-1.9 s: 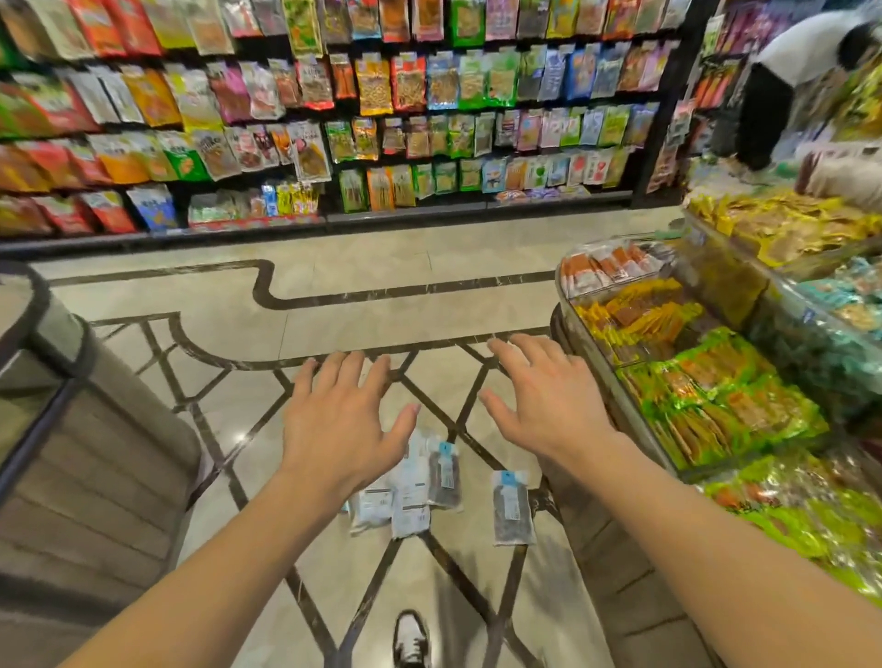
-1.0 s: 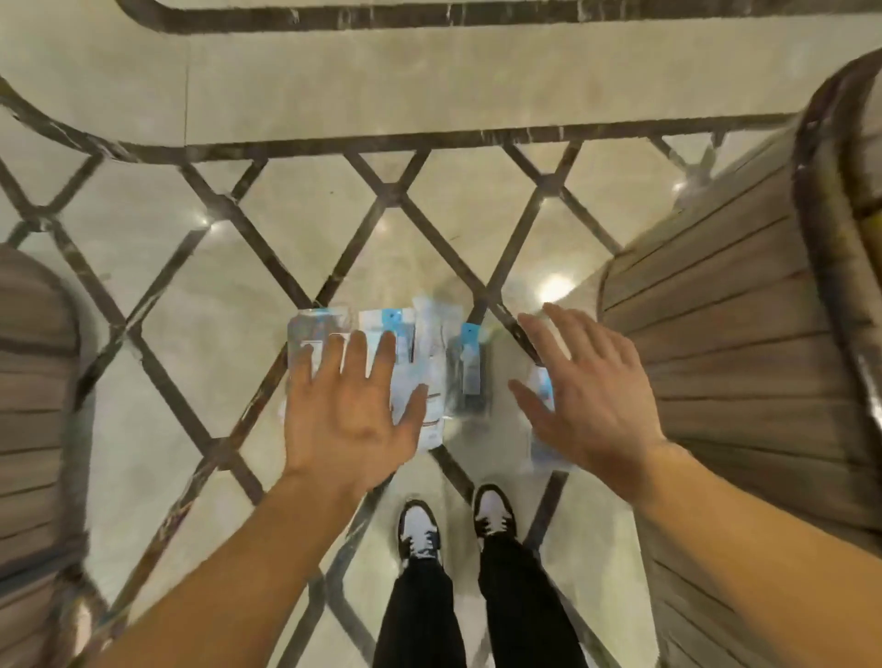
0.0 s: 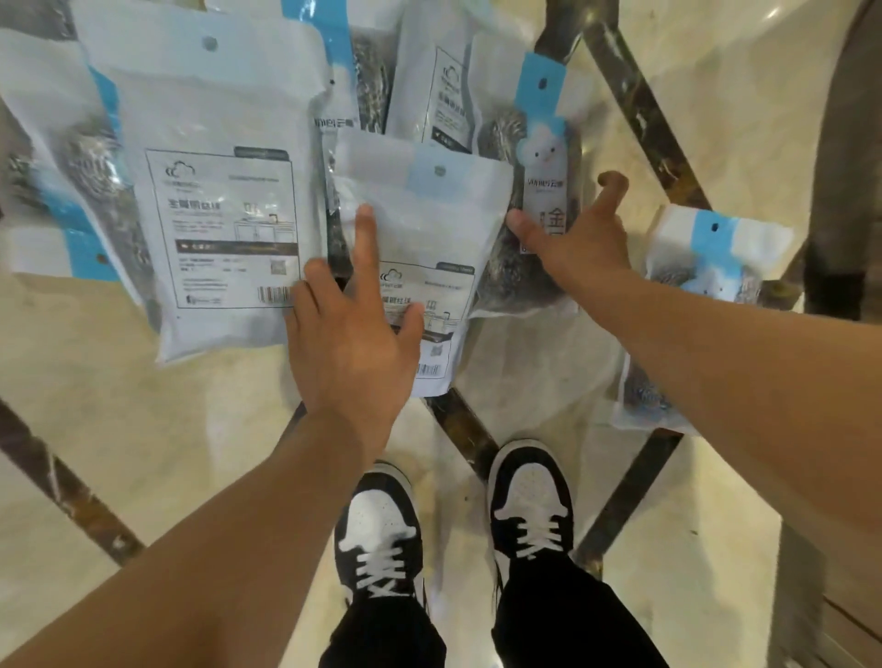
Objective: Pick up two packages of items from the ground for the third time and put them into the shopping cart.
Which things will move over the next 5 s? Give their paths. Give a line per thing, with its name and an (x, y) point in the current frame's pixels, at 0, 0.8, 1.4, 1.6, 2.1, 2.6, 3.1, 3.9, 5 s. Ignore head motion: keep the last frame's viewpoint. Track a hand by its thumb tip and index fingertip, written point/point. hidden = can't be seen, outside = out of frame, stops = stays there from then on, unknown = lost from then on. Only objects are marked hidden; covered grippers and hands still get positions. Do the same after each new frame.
white pack of steel scourers: (409, 262) (367, 200) hidden hidden hidden hidden hidden hidden hidden
clear pack of steel scourers: (531, 186) (627, 176) hidden hidden hidden hidden hidden hidden hidden
left hand: (414, 303)/(354, 214) (402, 220)/(345, 206) unknown
right hand: (509, 213)/(592, 178) (639, 146)/(671, 162) unknown

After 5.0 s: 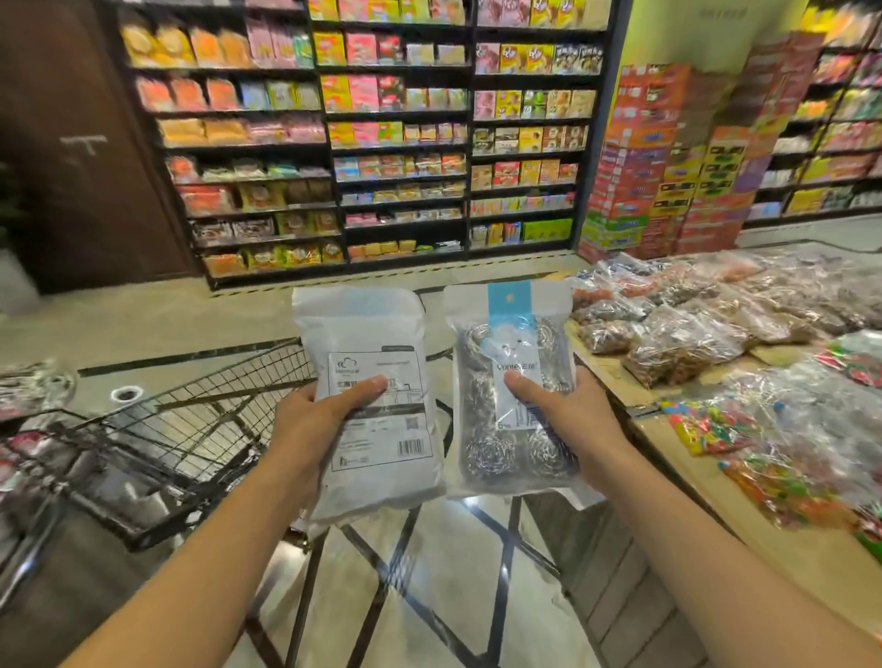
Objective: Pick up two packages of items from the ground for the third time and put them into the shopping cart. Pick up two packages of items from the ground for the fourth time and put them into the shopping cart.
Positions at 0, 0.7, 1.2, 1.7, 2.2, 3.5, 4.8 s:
white pack of steel scourers: (369, 406) (292, 338) (211, 372) (217, 413) (253, 452) (272, 476) hidden
clear pack of steel scourers: (514, 390) (370, 304) (282, 325) (266, 373) (289, 420) (308, 443) hidden
left hand: (388, 388)/(370, 383) (300, 318)/(284, 330) (215, 358)/(205, 370) (217, 389)/(208, 422) (256, 442)/(249, 454) (277, 475)/(243, 490) outside
right hand: (502, 375)/(525, 365) (364, 292)/(386, 292) (274, 316)/(291, 312) (260, 368)/(276, 362) (275, 417)/(297, 413) (299, 439)/(312, 419) (7, 424)/outside

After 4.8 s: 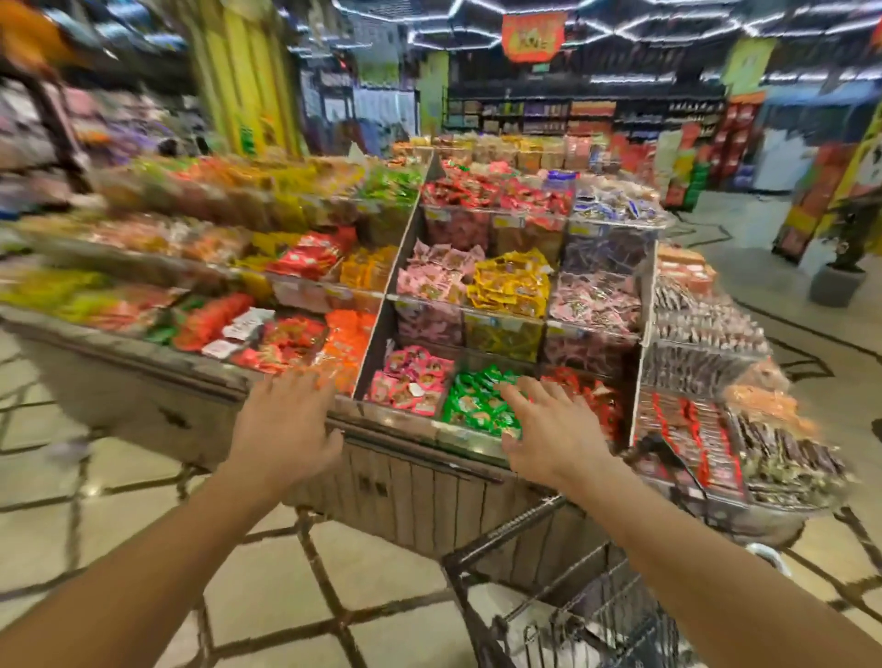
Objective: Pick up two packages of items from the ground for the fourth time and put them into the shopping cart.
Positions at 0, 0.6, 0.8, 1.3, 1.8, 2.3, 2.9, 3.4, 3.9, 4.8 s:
left hand: (333, 442)/(320, 401) outside outside outside outside outside outside outside outside outside
right hand: (496, 433)/(494, 375) (60, 397)/(70, 340) outside outside outside outside outside outside outside outside

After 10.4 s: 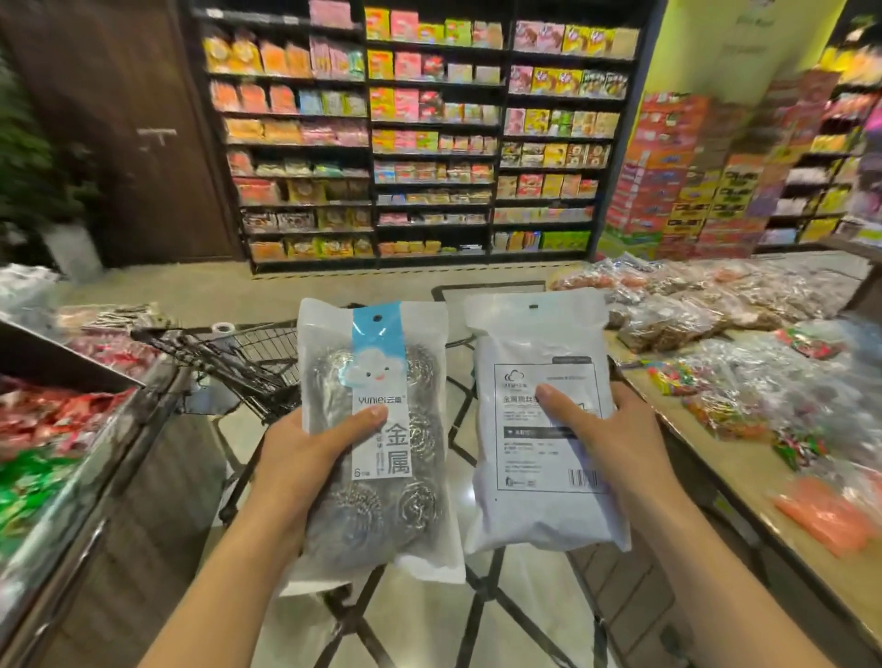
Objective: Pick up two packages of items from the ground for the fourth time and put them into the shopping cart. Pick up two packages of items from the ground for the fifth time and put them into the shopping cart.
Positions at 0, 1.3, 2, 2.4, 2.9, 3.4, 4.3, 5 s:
clear pack of steel scourers: (376, 443) (327, 274) (295, 307) (308, 356) (323, 392) (321, 387) (325, 321) hidden
white pack of steel scourers: (543, 421) (381, 263) (336, 303) (342, 350) (350, 383) (349, 382) (343, 308) hidden
left hand: (387, 419)/(373, 405) (321, 279)/(312, 282) (297, 317)/(283, 327) (309, 361)/(294, 381) (328, 400)/(316, 406) (326, 394)/(309, 411) (248, 333)/(218, 334) (202, 509)/(112, 573)
right hand: (538, 395)/(557, 388) (375, 258)/(384, 259) (333, 307)/(340, 305) (335, 351)/(343, 353) (344, 382)/(352, 380) (342, 381)/(356, 375) (257, 309)/(230, 299) (152, 380)/(55, 363)

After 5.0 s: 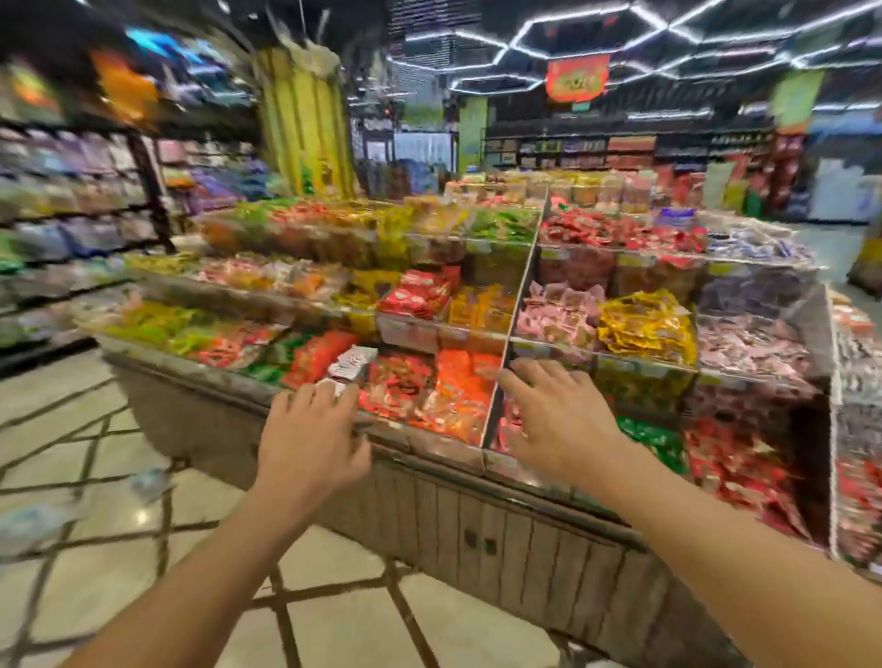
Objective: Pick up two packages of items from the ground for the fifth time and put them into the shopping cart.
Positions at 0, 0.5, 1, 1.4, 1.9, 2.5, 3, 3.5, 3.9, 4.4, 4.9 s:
left hand: (357, 457)/(341, 417) (114, 456)/(90, 421) outside outside outside outside outside outside outside outside (23, 517)/outside
right hand: (497, 423)/(489, 362) (258, 394)/(246, 349) (122, 360)/(112, 328) (20, 348)/(10, 319) outside outside outside outside outside (12, 447)/(19, 444) (47, 503)/(64, 494)

